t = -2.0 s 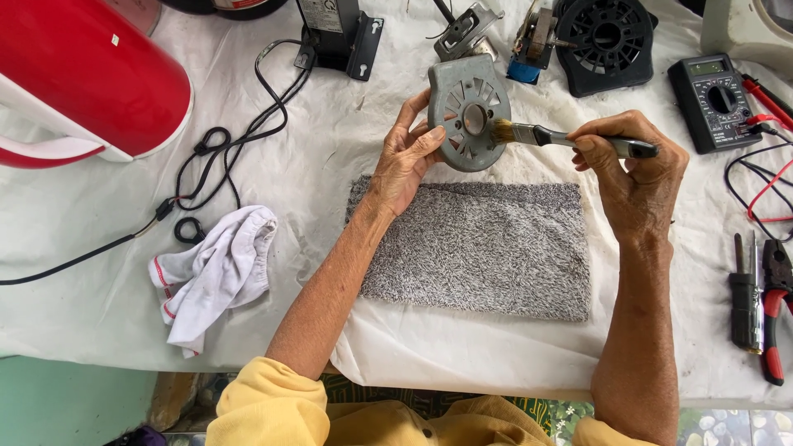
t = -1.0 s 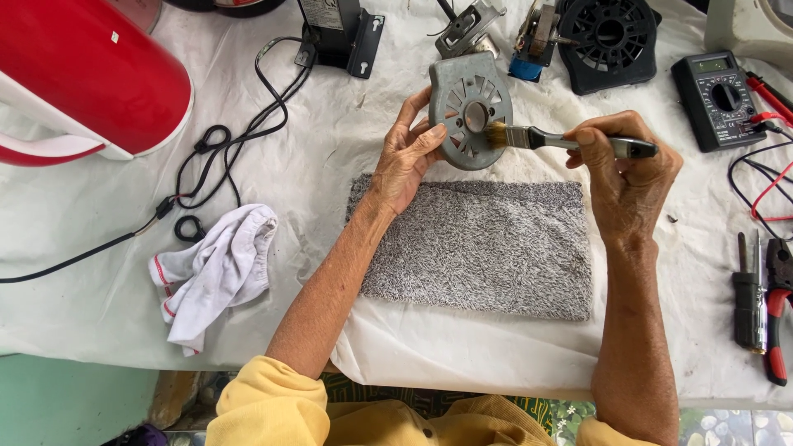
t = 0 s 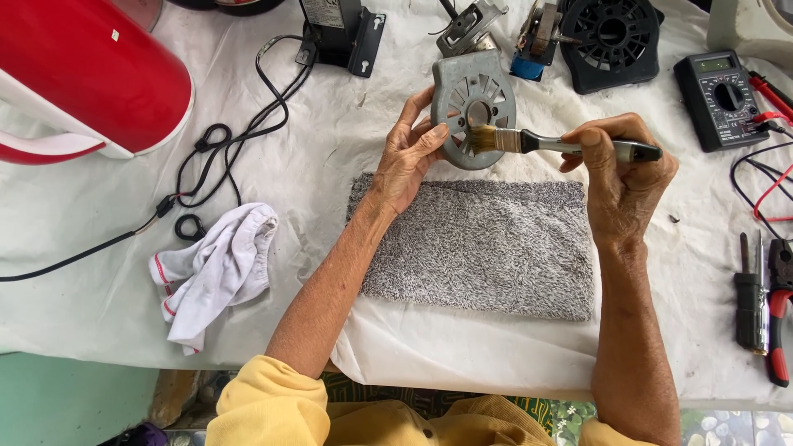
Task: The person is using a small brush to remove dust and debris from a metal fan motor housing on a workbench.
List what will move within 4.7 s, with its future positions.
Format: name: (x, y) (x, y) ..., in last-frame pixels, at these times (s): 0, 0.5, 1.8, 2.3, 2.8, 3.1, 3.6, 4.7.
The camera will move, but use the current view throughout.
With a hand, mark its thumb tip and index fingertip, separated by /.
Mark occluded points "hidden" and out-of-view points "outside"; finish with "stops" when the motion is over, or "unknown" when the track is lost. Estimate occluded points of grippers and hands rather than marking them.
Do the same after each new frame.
small paintbrush with gray and black handle: (564, 146) (557, 146) (557, 143) (563, 132) (552, 136) (552, 130) (565, 124) (561, 125)
right hand: (591, 125)/(574, 140) (588, 127)/(571, 140) (589, 132)/(571, 138) (599, 125)/(578, 123) (583, 124)/(565, 132) (585, 128)/(568, 125) (602, 122)/(578, 120) (604, 116)/(579, 117)

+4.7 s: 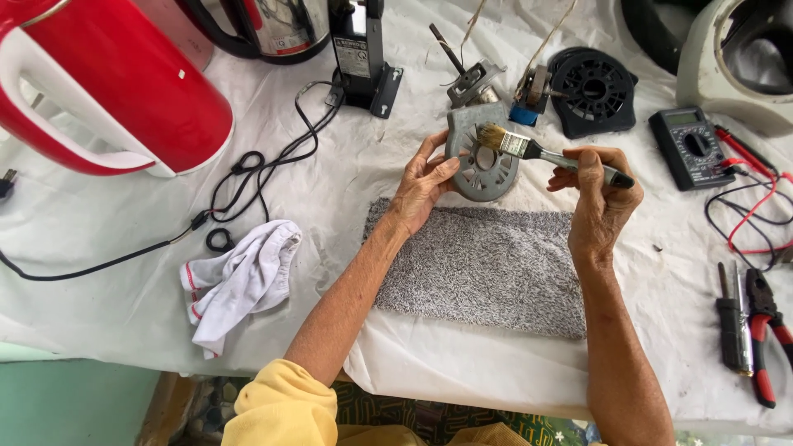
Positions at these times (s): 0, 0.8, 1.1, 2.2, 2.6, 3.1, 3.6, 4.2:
small paintbrush with gray and black handle: (555, 159) (555, 158) (554, 159) (548, 168) (548, 170) (546, 177) (547, 176) (557, 180)
right hand: (589, 151)/(570, 153) (608, 146)/(582, 151) (608, 147)/(581, 153) (587, 158)/(569, 161) (582, 160)/(567, 167) (577, 162)/(559, 173) (581, 161)/(562, 172) (591, 159)/(571, 176)

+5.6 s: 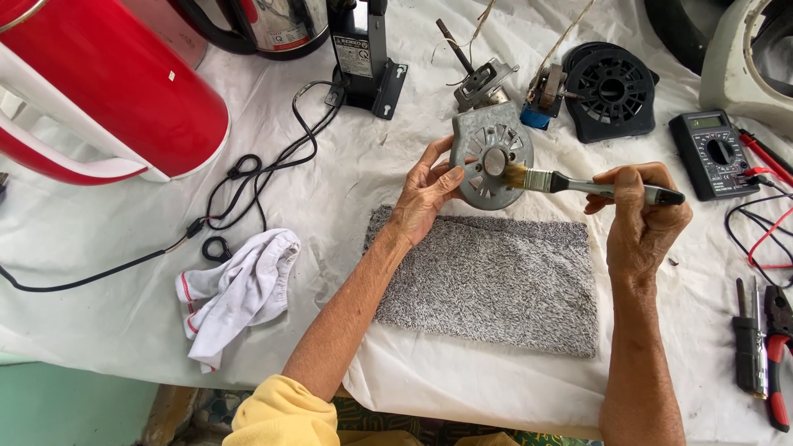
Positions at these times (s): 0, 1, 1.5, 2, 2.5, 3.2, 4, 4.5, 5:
small paintbrush with gray and black handle: (591, 187) (610, 190) (601, 190) (602, 187) (599, 188) stops
right hand: (630, 168)/(603, 185) (652, 167)/(616, 191) (645, 168)/(610, 189) (643, 163)/(612, 184) (637, 164)/(607, 184) (632, 167)/(605, 183) stops

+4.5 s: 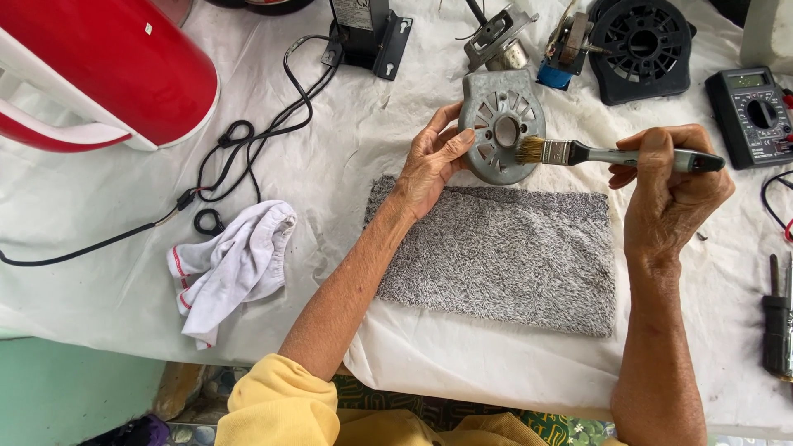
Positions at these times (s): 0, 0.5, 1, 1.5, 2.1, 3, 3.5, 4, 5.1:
small paintbrush with gray and black handle: (617, 156) (618, 156) (589, 148) (583, 150) (583, 151) (583, 151) (581, 151) (579, 152) (572, 155)
right hand: (662, 132)/(628, 153) (662, 130)/(626, 151) (620, 142)/(603, 143) (615, 143)/(598, 143) (615, 139)/(598, 144) (612, 141)/(596, 144) (609, 141)/(592, 144) (607, 141)/(591, 146) (590, 143)/(580, 148)

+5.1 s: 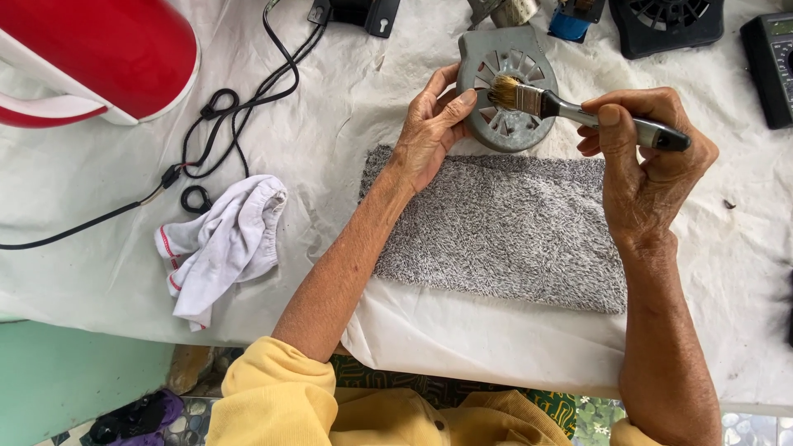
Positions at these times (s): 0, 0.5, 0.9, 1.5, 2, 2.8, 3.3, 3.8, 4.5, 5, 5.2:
small paintbrush with gray and black handle: (586, 115) (585, 116) (584, 117) (581, 120) (577, 120) (569, 124) stops
right hand: (609, 100)/(596, 106) (608, 103)/(595, 108) (604, 106)/(594, 106) (599, 108)/(589, 108) (592, 109)/(583, 111) (582, 114)/(573, 116) (581, 115)/(575, 116) (580, 115)/(574, 116) (577, 117)/(573, 117) (574, 116)/(569, 124) (575, 117)/(568, 123)

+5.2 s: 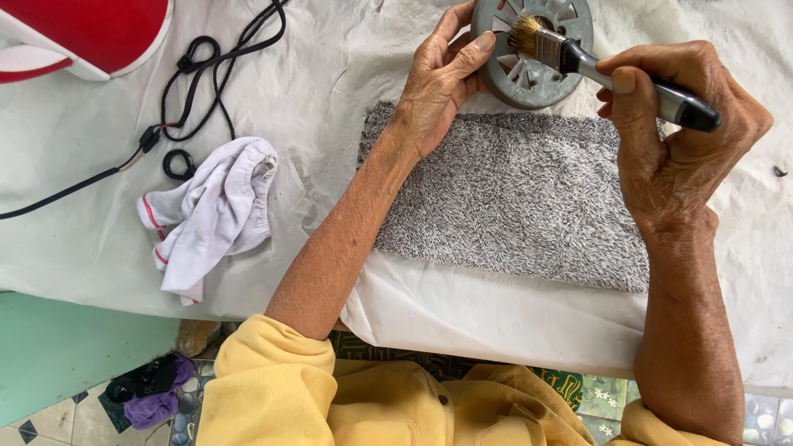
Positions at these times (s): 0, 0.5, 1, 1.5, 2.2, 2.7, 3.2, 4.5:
small paintbrush with gray and black handle: (608, 74) (606, 75) (591, 81) (599, 80) (655, 57) (654, 48) (643, 51) (637, 55)
right hand: (625, 60)/(612, 69) (621, 62)/(611, 69) (599, 74)/(588, 77) (611, 69)/(596, 73) (716, 27)/(669, 47) (710, 29)/(669, 43) (702, 31)/(661, 46) (686, 38)/(650, 56)

